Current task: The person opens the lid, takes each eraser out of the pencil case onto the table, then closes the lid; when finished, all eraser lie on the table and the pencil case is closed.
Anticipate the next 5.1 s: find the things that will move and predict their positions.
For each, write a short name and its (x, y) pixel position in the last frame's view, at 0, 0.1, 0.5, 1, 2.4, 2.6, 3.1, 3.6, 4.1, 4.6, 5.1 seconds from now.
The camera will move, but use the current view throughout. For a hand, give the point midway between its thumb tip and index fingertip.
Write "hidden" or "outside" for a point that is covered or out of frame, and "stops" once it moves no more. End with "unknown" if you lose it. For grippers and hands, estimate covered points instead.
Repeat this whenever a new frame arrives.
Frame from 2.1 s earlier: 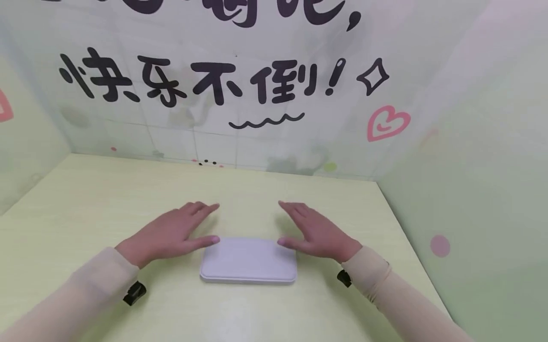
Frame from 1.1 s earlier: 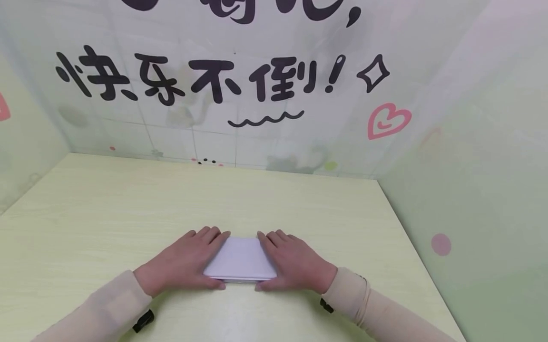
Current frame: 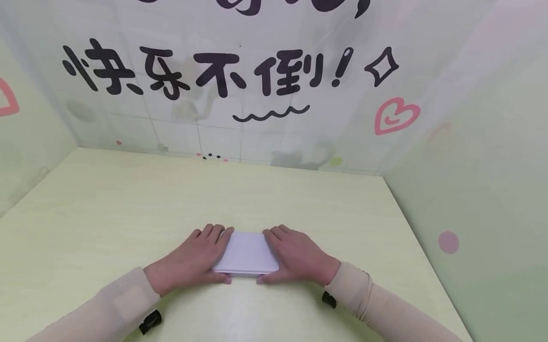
lavender pencil case: (246, 254) (246, 253) (245, 254) (246, 253) (248, 251) (252, 249) (254, 240) (255, 235) stops
left hand: (232, 256) (232, 256) (232, 257) (232, 256) (221, 250) (218, 248) (215, 244) (214, 245) (220, 251) stops
right hand: (262, 258) (262, 257) (262, 257) (263, 256) (268, 250) (277, 248) (289, 214) (292, 202) (289, 206) stops

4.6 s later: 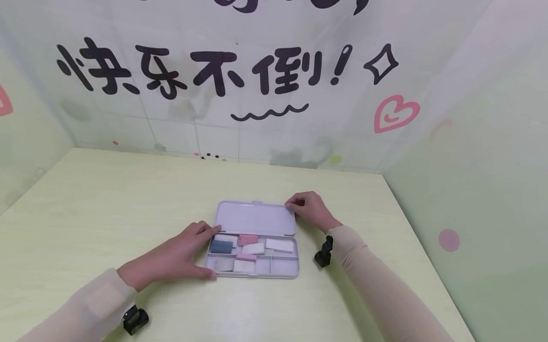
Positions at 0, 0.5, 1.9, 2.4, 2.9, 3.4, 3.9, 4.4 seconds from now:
slim white eraser: (253, 248) (253, 248) (253, 248) (252, 248) (253, 247) (258, 252) (259, 247) (291, 201)
right hand: (287, 208) (287, 208) (253, 251) (253, 252) (253, 251) (254, 258) (256, 251) (288, 204)

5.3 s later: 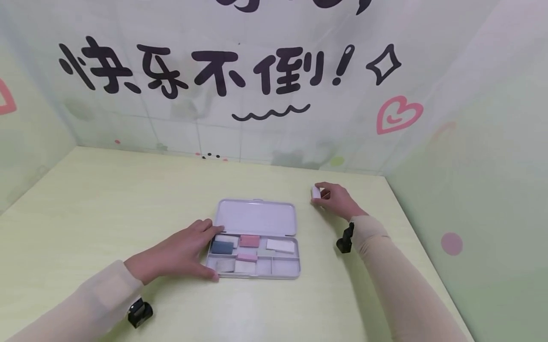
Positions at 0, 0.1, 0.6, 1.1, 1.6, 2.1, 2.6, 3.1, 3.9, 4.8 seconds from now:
small pink-purple eraser: (247, 257) (247, 257) (247, 257) (247, 257) (247, 257) (247, 257) hidden hidden (298, 197) (340, 197)
right hand: (315, 194) (316, 195) (316, 196) (317, 193) (275, 202) (242, 258) (243, 262) (244, 260) (298, 198) (344, 197)

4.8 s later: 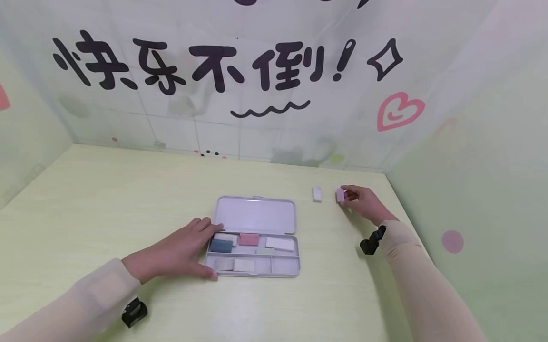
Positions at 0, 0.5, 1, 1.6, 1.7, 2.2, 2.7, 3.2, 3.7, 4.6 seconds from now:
right hand: (344, 195) (343, 197) (343, 199) (344, 199) (345, 198) (335, 188) (283, 214) (265, 251) (267, 252) (257, 248)

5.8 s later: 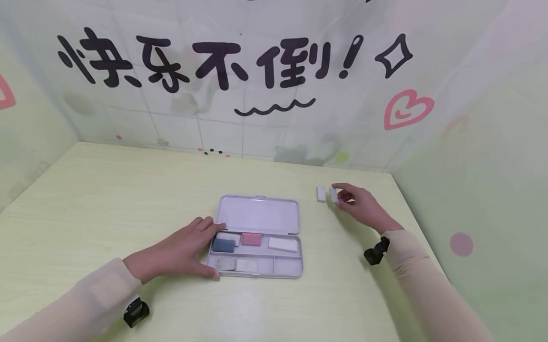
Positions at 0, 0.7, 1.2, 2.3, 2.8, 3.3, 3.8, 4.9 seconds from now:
gray-green eraser: (334, 195) (363, 200) stops
right hand: (336, 196) (367, 200) (369, 202) (367, 193) (295, 218) (253, 256) (245, 264) (244, 266)

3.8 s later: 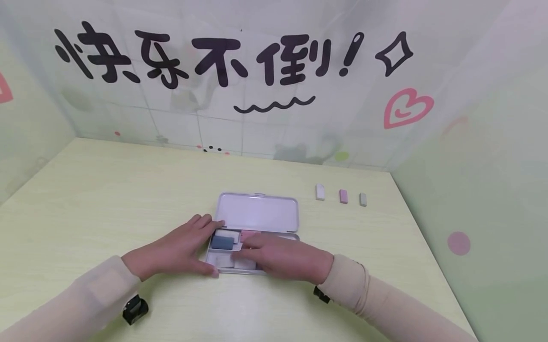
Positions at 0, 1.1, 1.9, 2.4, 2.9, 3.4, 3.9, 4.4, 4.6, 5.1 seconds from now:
wide white eraser: (245, 264) (244, 265) (246, 264) (251, 246) (279, 212) (337, 199) (374, 198) (381, 200) stops
right hand: (243, 261) (243, 264) (245, 265) (253, 248) (282, 216) (340, 200) (378, 198) (385, 202) stops

